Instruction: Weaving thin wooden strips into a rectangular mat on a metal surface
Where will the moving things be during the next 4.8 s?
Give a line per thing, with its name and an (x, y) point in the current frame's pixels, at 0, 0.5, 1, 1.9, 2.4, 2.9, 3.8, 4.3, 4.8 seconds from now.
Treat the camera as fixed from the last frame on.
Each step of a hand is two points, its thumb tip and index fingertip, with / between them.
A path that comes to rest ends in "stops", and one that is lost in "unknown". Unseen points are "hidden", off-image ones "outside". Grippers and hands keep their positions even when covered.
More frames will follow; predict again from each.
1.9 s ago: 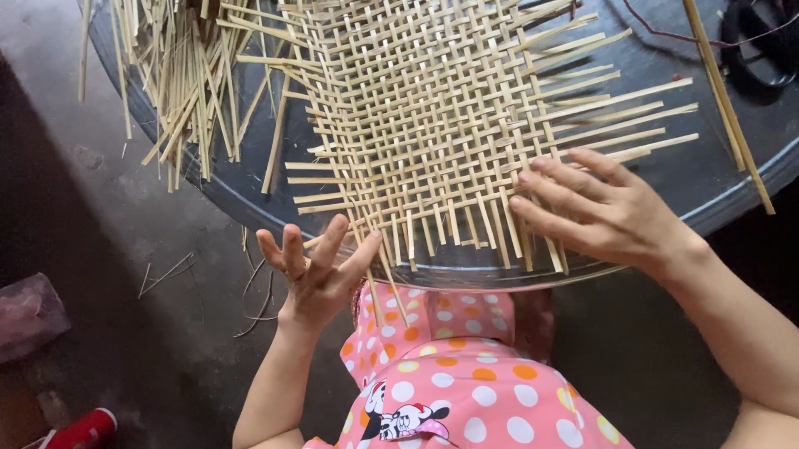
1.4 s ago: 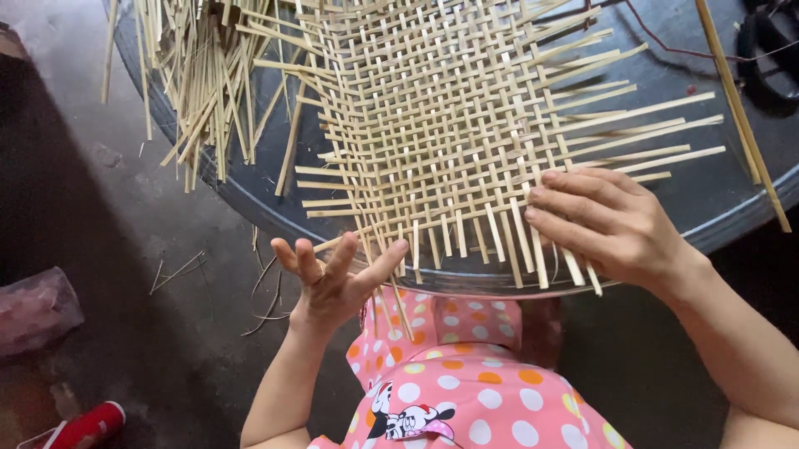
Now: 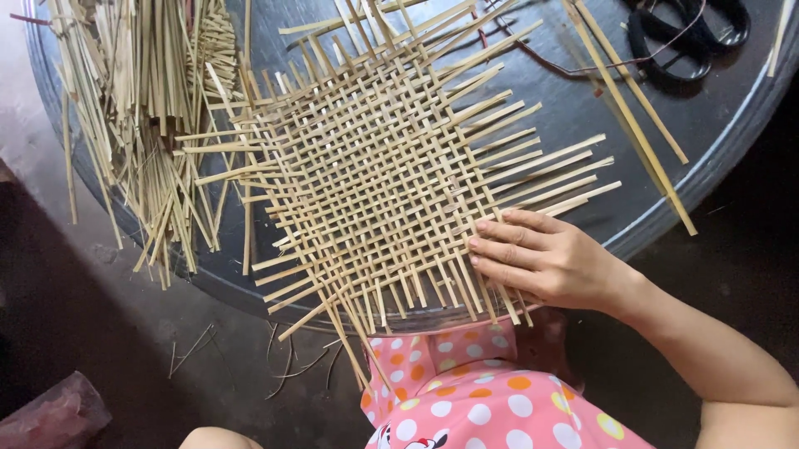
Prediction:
left hand: (274, 333)/(273, 330) (143, 432)/(165, 412) outside (211, 248)/(234, 226) (243, 237)/(260, 217) (253, 236)/(267, 215) (267, 244)/(272, 212) (270, 243)/(275, 214) (269, 242)/(270, 209)
right hand: (489, 283)/(472, 263) (487, 278)/(471, 260) (489, 281)/(475, 261) (484, 282)/(461, 261) (484, 282)/(462, 259) (483, 283)/(462, 260) (475, 274)/(458, 259) stops

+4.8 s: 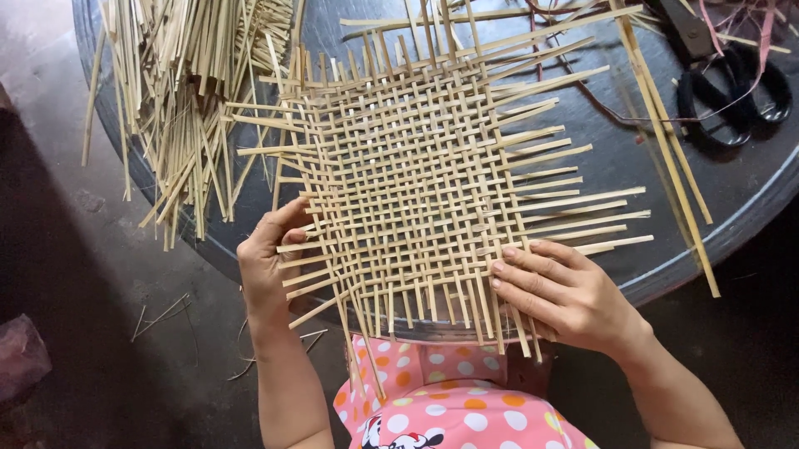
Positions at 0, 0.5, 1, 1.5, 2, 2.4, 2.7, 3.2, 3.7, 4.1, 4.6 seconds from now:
left hand: (304, 232)/(304, 197) (293, 227)/(302, 186) (295, 220)/(306, 184) (289, 217)/(299, 187) (282, 163)/(304, 145) (299, 164)/(307, 133) (294, 163)/(293, 140) (301, 154)/(298, 136) (300, 155)/(297, 137) (224, 63)/(245, 55) (282, 64)/(293, 48)
right hand: (501, 305)/(488, 286) (499, 305)/(490, 285) (497, 305)/(489, 286) (501, 307)/(493, 288) (512, 315)/(497, 288) (523, 300)/(495, 283) (528, 299)/(496, 283) (523, 297)/(496, 281) (516, 294)/(497, 281) (514, 308)/(496, 281) (510, 308)/(494, 281)

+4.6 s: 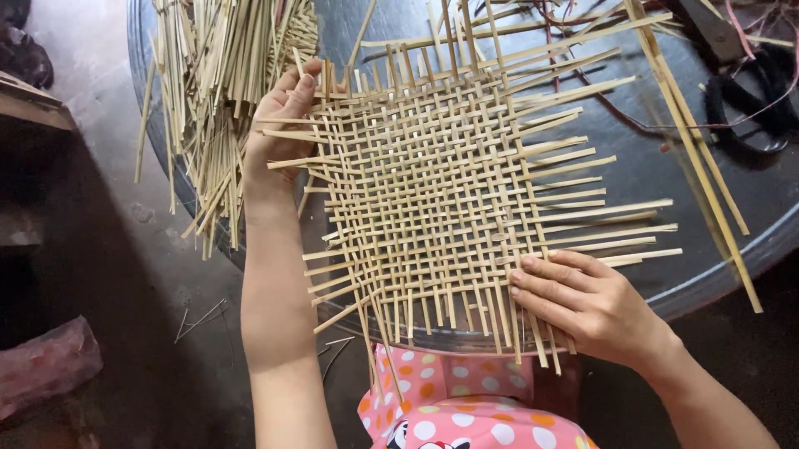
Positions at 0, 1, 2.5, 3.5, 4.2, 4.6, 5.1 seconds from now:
left hand: (310, 81)/(321, 65) (311, 76)/(312, 66) (301, 104)/(312, 110) (301, 100)/(312, 99) stops
right hand: (526, 320)/(510, 292) (529, 317)/(510, 294) (336, 120)/(328, 124) (344, 119)/(328, 115) (340, 117)/(330, 113) (341, 118)/(329, 113) (346, 122)/(332, 120)

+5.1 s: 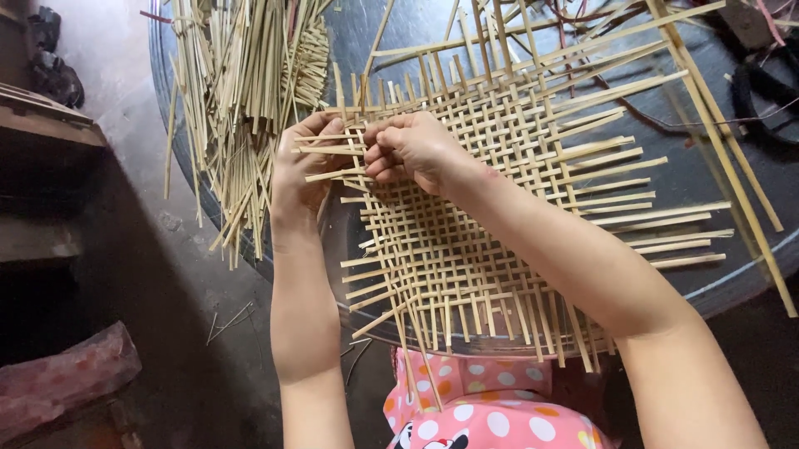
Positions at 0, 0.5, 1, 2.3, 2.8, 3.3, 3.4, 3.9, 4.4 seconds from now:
left hand: (343, 119)/(352, 116) (342, 120)/(350, 117) (348, 116)/(356, 113) (353, 113)/(360, 114) (221, 110)/(254, 81) (524, 81)/(538, 85) (522, 90)/(530, 90) (512, 103)/(532, 87) (508, 88)/(529, 84)
right hand: (381, 137)/(367, 135) (380, 136)/(367, 135) (380, 135)/(365, 135) (538, 15)/(505, 14) (553, 115)/(548, 101) (547, 125)/(540, 108) (546, 128)/(539, 110) (547, 134)/(533, 111) (519, 148)/(534, 112)

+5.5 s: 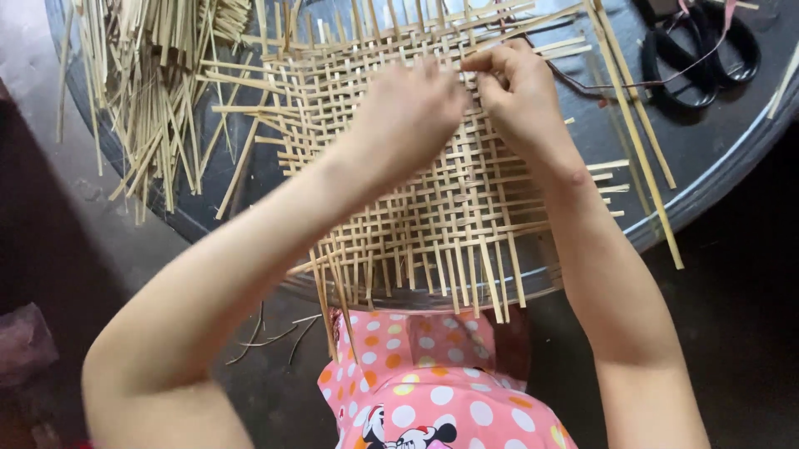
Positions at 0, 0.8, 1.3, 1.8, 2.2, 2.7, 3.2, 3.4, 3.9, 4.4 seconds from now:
left hand: (436, 98)/(444, 95) (467, 220)/(490, 204) unknown
right hand: (481, 72)/(461, 71) (502, 62)/(478, 59) (456, 85)/(460, 60) (458, 88)/(460, 56) (460, 87)/(461, 60) (458, 90)/(461, 63) (460, 89)/(461, 61) (462, 90)/(463, 61) (468, 94)/(469, 70) (477, 90)/(467, 63)

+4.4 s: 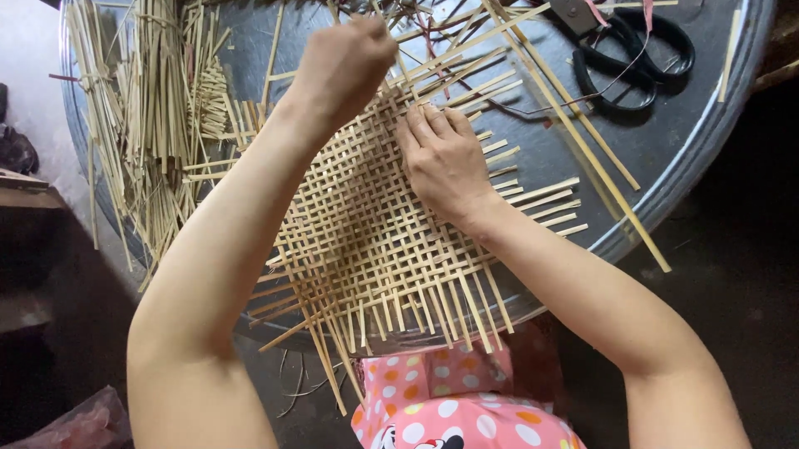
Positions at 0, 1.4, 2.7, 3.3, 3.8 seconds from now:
left hand: (372, 49)/(375, 58) (375, 81)/(388, 85) (350, 69)/(360, 75) (372, 61)/(370, 69) (380, 59)/(370, 65)
right hand: (414, 142)/(401, 120) (393, 140)/(391, 120) (395, 141)/(391, 123) (397, 147)/(388, 119) (403, 153)/(381, 124)

